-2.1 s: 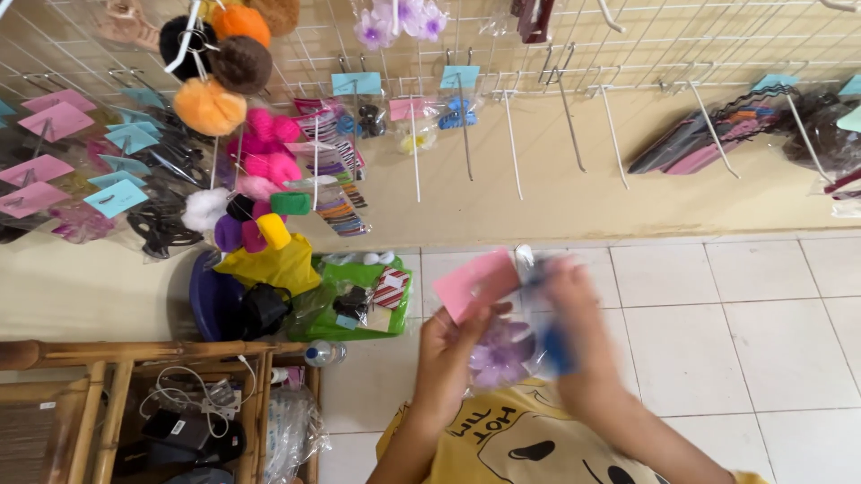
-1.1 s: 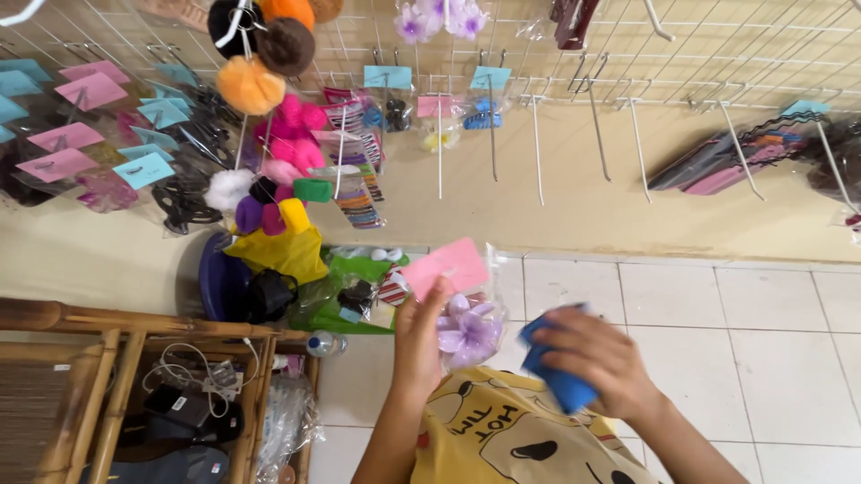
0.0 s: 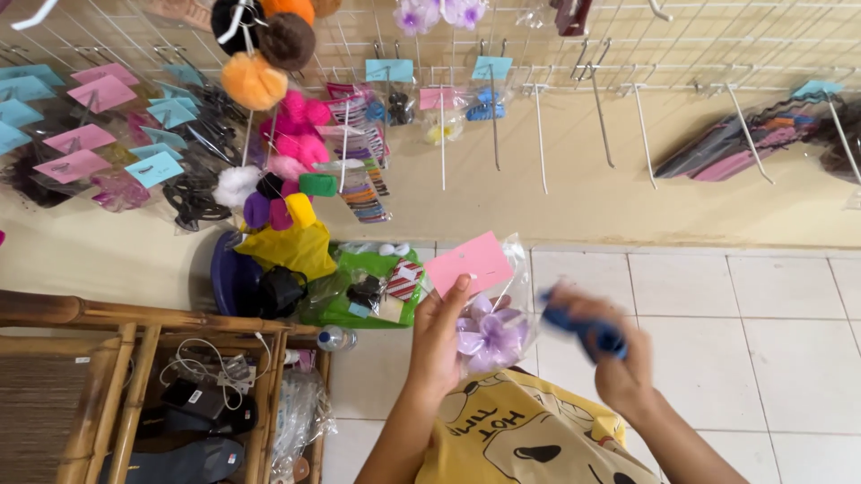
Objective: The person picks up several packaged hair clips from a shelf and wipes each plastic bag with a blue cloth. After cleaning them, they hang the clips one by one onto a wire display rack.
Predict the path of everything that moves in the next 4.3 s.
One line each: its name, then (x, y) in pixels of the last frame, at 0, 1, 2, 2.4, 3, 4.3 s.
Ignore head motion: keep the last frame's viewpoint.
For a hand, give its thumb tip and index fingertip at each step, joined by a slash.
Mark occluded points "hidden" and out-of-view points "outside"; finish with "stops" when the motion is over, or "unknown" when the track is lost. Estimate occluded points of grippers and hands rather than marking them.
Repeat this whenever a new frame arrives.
bagged purple flower hair clip with pink card: (483, 307) (458, 307) (492, 322) (521, 325) (551, 315) (520, 321)
blue cloth: (587, 327) (533, 373) (570, 312) (573, 347) (606, 324) (585, 315)
left hand: (463, 277)/(482, 273) (440, 280)/(457, 282) (494, 303)/(502, 303) (522, 312)/(533, 317) (548, 315)/(556, 310) (506, 299)/(513, 324)
right hand: (566, 354)/(552, 340) (513, 404)/(507, 368) (536, 333)/(550, 290) (531, 336)/(546, 309) (565, 311)/(570, 305) (549, 293)/(546, 298)

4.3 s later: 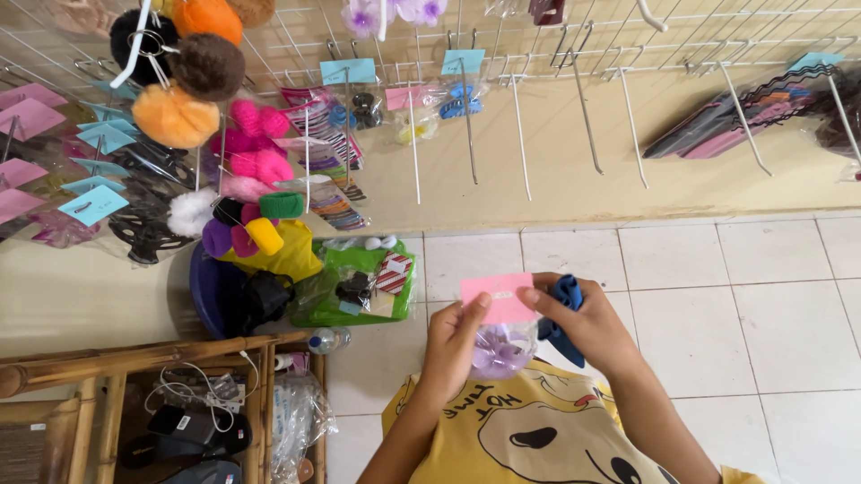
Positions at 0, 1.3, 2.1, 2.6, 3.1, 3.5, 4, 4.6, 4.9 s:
bagged purple flower hair clip with pink card: (499, 324) (427, 229) (414, 165) (391, 90) (395, 89) (393, 96) (463, 83) stops
blue cloth: (564, 316) (485, 245) (485, 211) (511, 245) (511, 249) (511, 242) (489, 252) (416, 317) (400, 347)
left hand: (485, 302)/(494, 325) (423, 246)/(424, 240) (423, 207)/(425, 207) (398, 153)/(400, 150) (402, 154)/(407, 150) (403, 167)/(399, 154) (432, 266)/(433, 261) (403, 338)/(404, 345) (228, 452)/(212, 449)
right hand: (526, 296)/(525, 299) (455, 236)/(455, 240) (457, 201)/(458, 194) (490, 249)/(489, 232) (488, 253)/(486, 244) (490, 249)/(489, 240) (461, 259)/(480, 259) (426, 335)/(417, 321) (406, 356)/(396, 344)

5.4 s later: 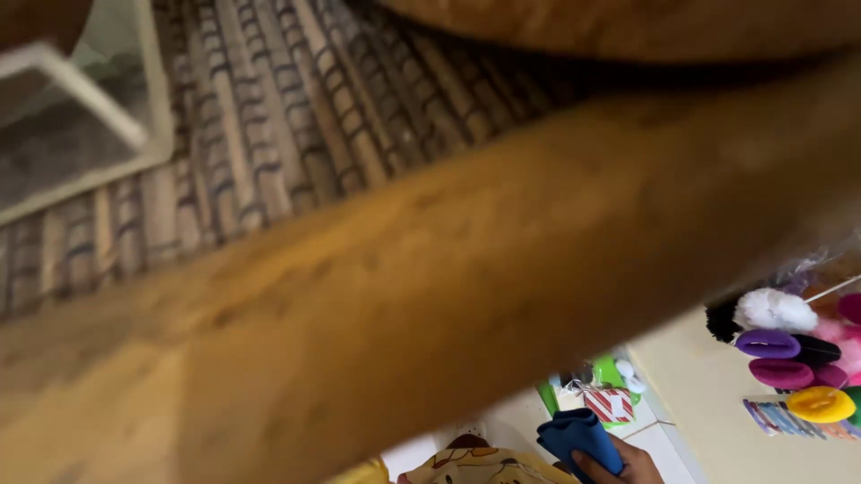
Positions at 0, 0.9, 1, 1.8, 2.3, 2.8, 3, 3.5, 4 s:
blue cloth: (580, 442) (598, 417) (602, 432) outside outside outside outside outside outside
bagged orange claw clip with pink card: (494, 292) (517, 345) (592, 402) outside outside outside outside outside outside
left hand: (442, 294)/(432, 278) (486, 335)/(496, 332) (534, 365)/(557, 361) outside outside outside outside outside outside
right hand: (576, 456)/(579, 438) (593, 417)/(584, 409) (610, 425)/(596, 414) outside outside outside outside outside outside

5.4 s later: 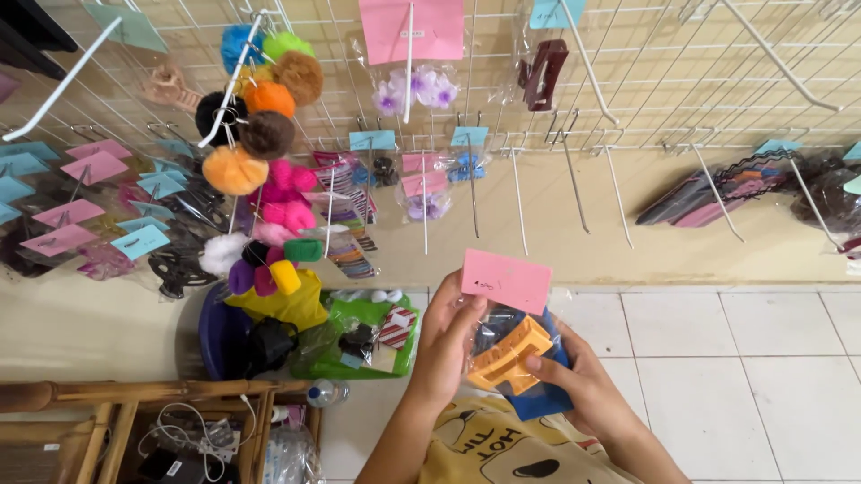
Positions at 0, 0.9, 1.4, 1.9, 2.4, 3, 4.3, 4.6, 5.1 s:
blue cloth: (538, 370) (517, 342) (518, 319) (500, 350) (622, 303) (534, 400) (483, 332) (510, 369) (508, 342)
bagged orange claw clip with pink card: (509, 327) (522, 303) (507, 341) (500, 290) (496, 325) (486, 343) (510, 287) (484, 297) (514, 287)
left hand: (478, 295)/(483, 265) (484, 337)/(512, 314) (507, 348)/(527, 323) (469, 315)/(511, 303) (455, 302)/(503, 288) (448, 321)/(497, 313) (487, 333)/(497, 296) (447, 291)/(500, 268) (465, 309)/(513, 304)
right hand: (528, 360)/(522, 312) (540, 350)/(536, 316) (515, 347)/(501, 307) (517, 367)/(487, 330) (633, 318)/(618, 287) (557, 440)/(533, 440) (500, 358)/(465, 313) (520, 403)/(477, 377) (502, 370)/(475, 346)

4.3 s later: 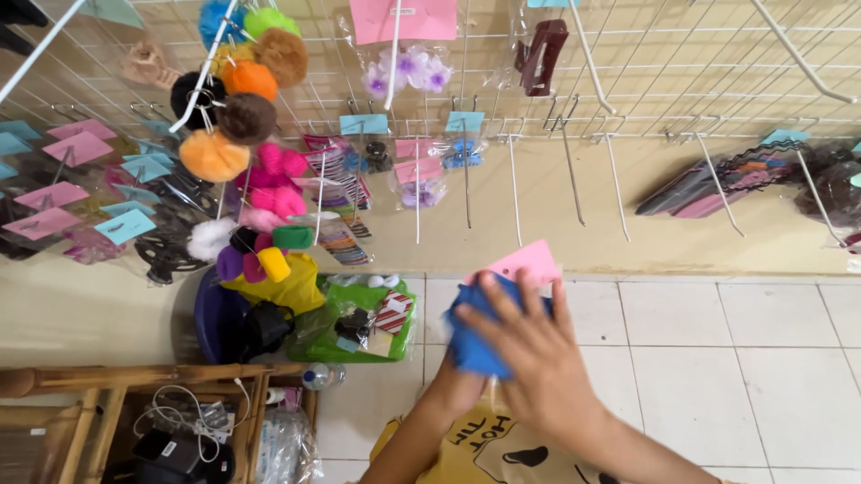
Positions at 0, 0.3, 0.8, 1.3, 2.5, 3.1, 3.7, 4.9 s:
blue cloth: (491, 327) (516, 365) (516, 339) (652, 323) (553, 331) (530, 359) (550, 310) (512, 383)
bagged orange claw clip with pink card: (518, 282) (492, 291) (522, 283) (489, 315) (476, 303) (499, 352) (520, 337) (494, 312)
left hand: (492, 328)/(504, 291) (455, 283)/(509, 263) (471, 303)/(519, 300) (447, 298)/(490, 280) (471, 320)/(470, 287) (463, 322)/(481, 308) (521, 347)/(537, 346) (456, 289)/(482, 286)
right hand: (507, 354)/(474, 307) (524, 400)/(483, 372) (509, 367)/(483, 341) (680, 328)/(644, 326) (557, 338)/(544, 316) (536, 344)/(515, 334) (531, 329)/(533, 288) (524, 402)/(498, 373)

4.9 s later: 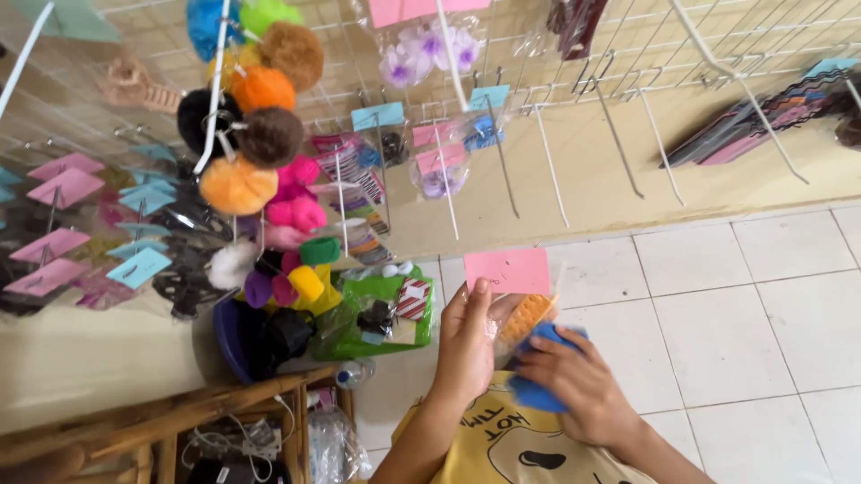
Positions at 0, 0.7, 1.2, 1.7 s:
blue cloth: (543, 366) (698, 276) (703, 249) (646, 220)
bagged orange claw clip with pink card: (518, 298) (620, 271) (615, 263) (569, 231)
left hand: (475, 281)/(501, 273) (584, 281)/(594, 260) (596, 263)/(599, 248) (560, 224)/(558, 204)
right hand: (558, 383)/(528, 358) (661, 261)/(657, 260) (658, 235)/(663, 225) (604, 206)/(613, 216)

